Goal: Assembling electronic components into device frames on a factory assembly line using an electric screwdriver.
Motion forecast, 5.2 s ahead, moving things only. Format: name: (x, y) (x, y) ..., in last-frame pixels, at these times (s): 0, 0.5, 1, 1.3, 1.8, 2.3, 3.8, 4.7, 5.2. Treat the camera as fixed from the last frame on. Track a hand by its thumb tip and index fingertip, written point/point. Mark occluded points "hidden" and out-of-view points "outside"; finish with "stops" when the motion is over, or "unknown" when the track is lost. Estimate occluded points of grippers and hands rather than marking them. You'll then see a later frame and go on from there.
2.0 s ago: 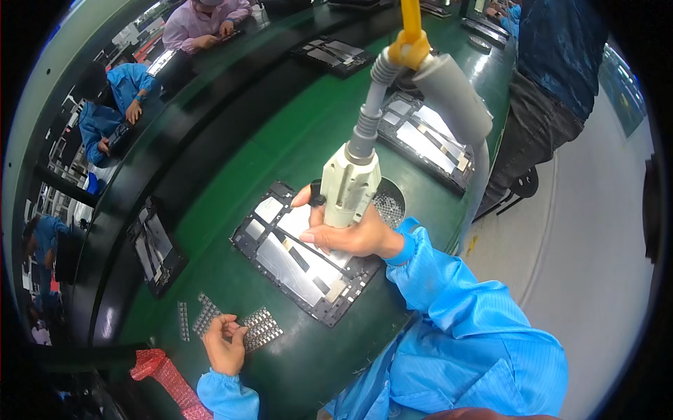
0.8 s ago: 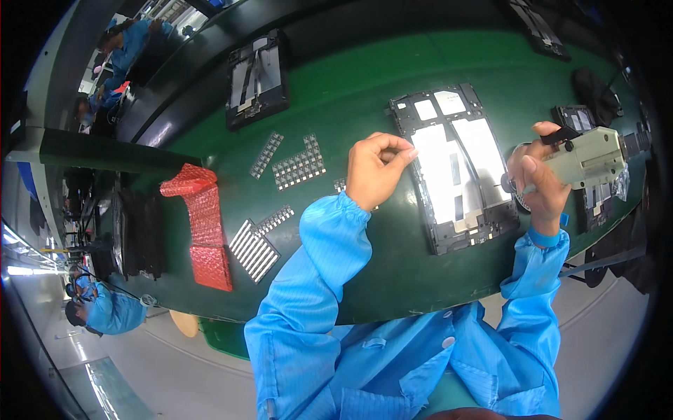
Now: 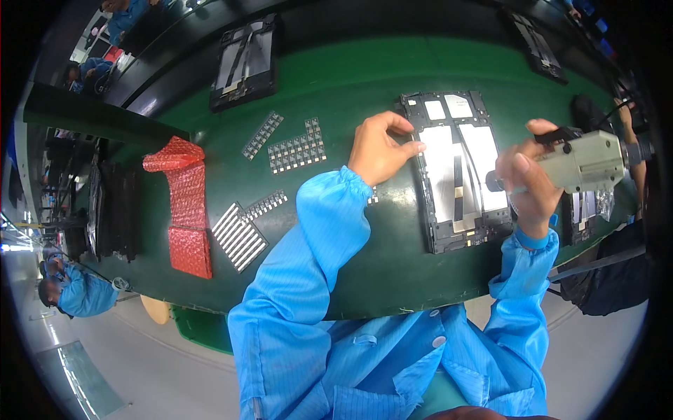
white electric screwdriver: (580, 163) (493, 87) (489, 99) (500, 98) (588, 157) (570, 145) (496, 97) (586, 138) (584, 165)
left hand: (418, 148)/(407, 128) (416, 143)/(407, 89) (424, 144)/(408, 93) (418, 139)/(407, 89) (416, 165)/(405, 110) (414, 163)/(404, 111) (417, 146)/(414, 107) (311, 139)/(299, 121) (295, 126)/(288, 122)
right hand: (522, 156)/(530, 117) (423, 108)/(429, 77) (417, 119)/(424, 95) (430, 114)/(439, 82) (547, 143)/(555, 130) (527, 139)/(537, 126) (423, 119)/(430, 92) (517, 127)/(525, 86) (542, 155)/(552, 136)

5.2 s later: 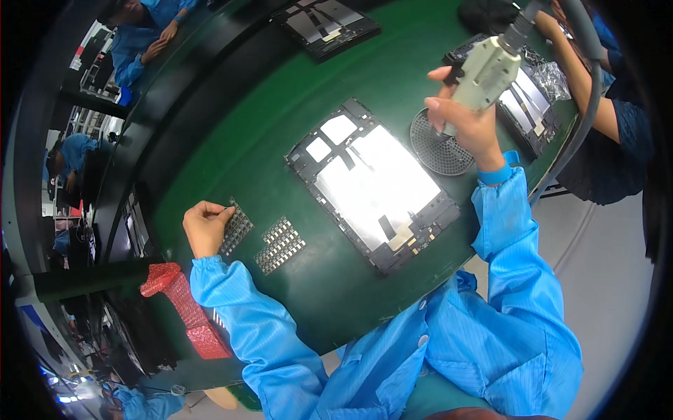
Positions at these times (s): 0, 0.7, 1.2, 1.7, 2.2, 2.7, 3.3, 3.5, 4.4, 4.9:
white electric screwdriver: (486, 73) (473, 71) (489, 75) (500, 105) (401, 155) (406, 158) (409, 173) (407, 170) (402, 159) (413, 173)
left hand: (227, 211)/(220, 211) (349, 261)/(343, 256) (362, 240)/(359, 235) (363, 235)/(351, 236) (369, 207)/(355, 203) (368, 208)/(359, 201) (370, 235)/(366, 223) (369, 233)/(367, 223) (364, 210)/(353, 209) (363, 211)/(352, 213)
right hand: (430, 102)/(432, 74) (421, 101)/(422, 76) (435, 94)/(428, 64) (439, 121)/(428, 80) (340, 212)/(326, 176) (344, 213)/(330, 177) (343, 223)/(329, 183) unknown

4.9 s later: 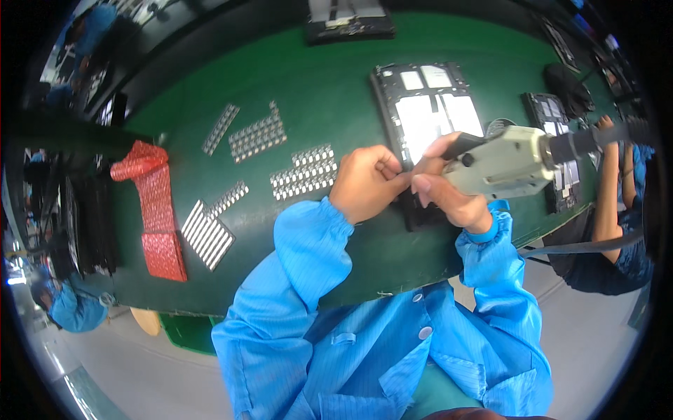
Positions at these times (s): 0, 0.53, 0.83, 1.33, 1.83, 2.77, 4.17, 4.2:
white electric screwdriver: (505, 164) (567, 121) (560, 117) (568, 123) (520, 125) (495, 127) (499, 124) (503, 124)
left hand: (410, 178)/(396, 176) (405, 180)/(388, 178) (403, 180)/(387, 180) (413, 227)/(407, 216) (427, 238)/(440, 223) (425, 244)/(437, 225) (428, 246)/(441, 229) (429, 244)/(441, 229)
right hand: (418, 177)/(425, 147) (522, 111)/(530, 94) (515, 109)/(524, 93) (521, 109)/(531, 95) (430, 140)/(440, 99) (410, 148)/(415, 117) (411, 149)/(419, 122) (412, 147)/(420, 121)

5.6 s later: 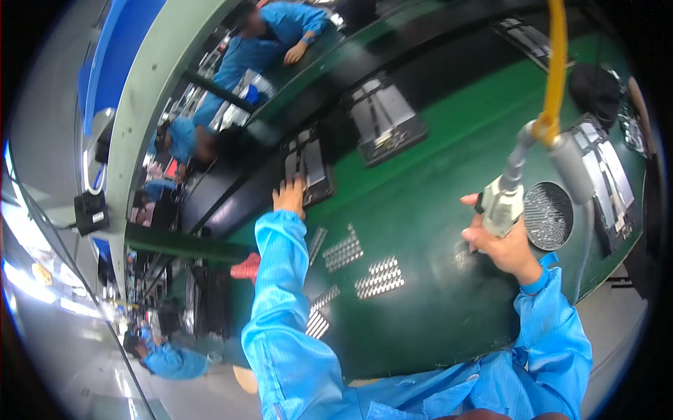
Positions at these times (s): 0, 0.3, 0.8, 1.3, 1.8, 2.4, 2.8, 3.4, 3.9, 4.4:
white electric screwdriver: (502, 207) (484, 202) (505, 209) (568, 156) (583, 182) (563, 169) (561, 167) (579, 177) (575, 172) (583, 179)
black tablet frame with silver panel: (307, 166) (291, 162) (277, 187) (446, 253) (450, 246) stops
left hand: (297, 206)/(296, 176) (277, 199)/(274, 179) (230, 222)/(225, 195) (427, 321)/(438, 306) (459, 320)/(468, 309) (462, 317)/(469, 311) (461, 315)/(469, 306) (379, 275)/(367, 257) (359, 235)/(347, 219) (356, 233)/(348, 226)
right hand: (466, 230)/(468, 195) (454, 230)/(457, 202) (466, 238)/(474, 194) (523, 172)/(530, 150) (524, 196)/(531, 169) (518, 187)/(524, 162) (515, 186)/(522, 164) (540, 185)/(539, 156) (536, 182)/(540, 156) (540, 187)/(544, 159)

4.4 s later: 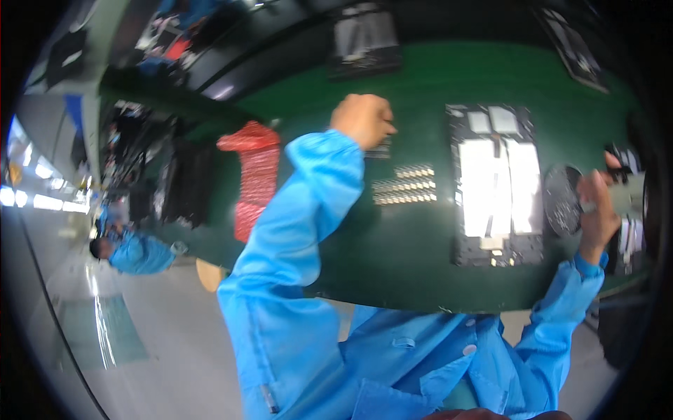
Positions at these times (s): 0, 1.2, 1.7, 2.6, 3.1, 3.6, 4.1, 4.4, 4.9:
white electric screwdriver: (629, 195) (585, 220) (539, 195) (540, 214) (629, 177) (608, 158) (633, 190) (568, 172) (533, 166)
clear sheet of small metal clips: (405, 186) (405, 186) (405, 186) (405, 186) (405, 186) (406, 191) (418, 178) (400, 164) (405, 162)
left hand: (389, 129)/(382, 118) (467, 221)/(461, 196) (472, 219)/(463, 188) (416, 184)/(407, 164) (398, 193)/(389, 170) (394, 180)/(389, 172) (415, 198)/(409, 197) (410, 187)/(404, 181) (417, 188)/(412, 181)
right hand: (595, 175)/(604, 154) (508, 218)/(518, 171) (461, 209)/(466, 174) (468, 220)/(477, 186) (587, 159)/(595, 147) (564, 154)/(574, 137) (583, 167)/(590, 142) (480, 188)/(487, 143) (452, 190)/(456, 154)

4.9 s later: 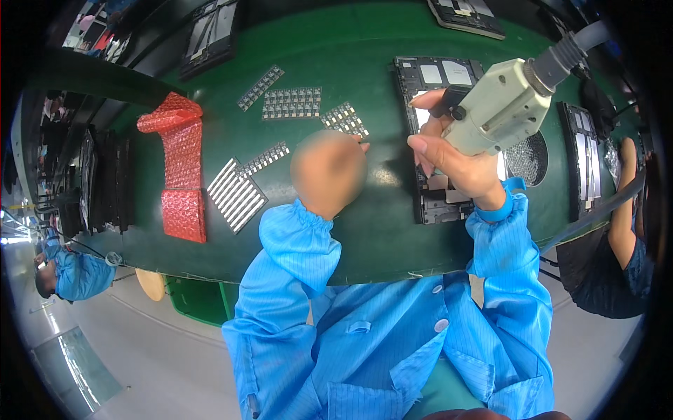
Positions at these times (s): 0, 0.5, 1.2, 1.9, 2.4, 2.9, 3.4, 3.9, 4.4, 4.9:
white electric screwdriver: (501, 108) (492, 137) (591, 125) (566, 103) (585, 114) (602, 154) (485, 93) (483, 108) (599, 124) (570, 101)
clear sheet of small metal clips: (344, 123) (340, 121) (325, 131) stops
left hand: (362, 147)/(356, 139) (365, 140)/(358, 130) (431, 72)/(427, 69) (389, 118)/(381, 109) (386, 155)/(384, 150) (410, 150)/(406, 147) (407, 145)/(399, 135) (407, 141)/(399, 135) (410, 151)/(393, 138) (406, 152)/(387, 141)
right hand: (410, 138)/(411, 99) (406, 158)/(413, 131) (545, 113)/(551, 97) (525, 93)/(529, 82) (539, 98)/(545, 83) (532, 127)/(539, 85) (405, 121)/(406, 86) (397, 131)/(405, 102) (545, 106)/(551, 86) (526, 91)/(533, 79)

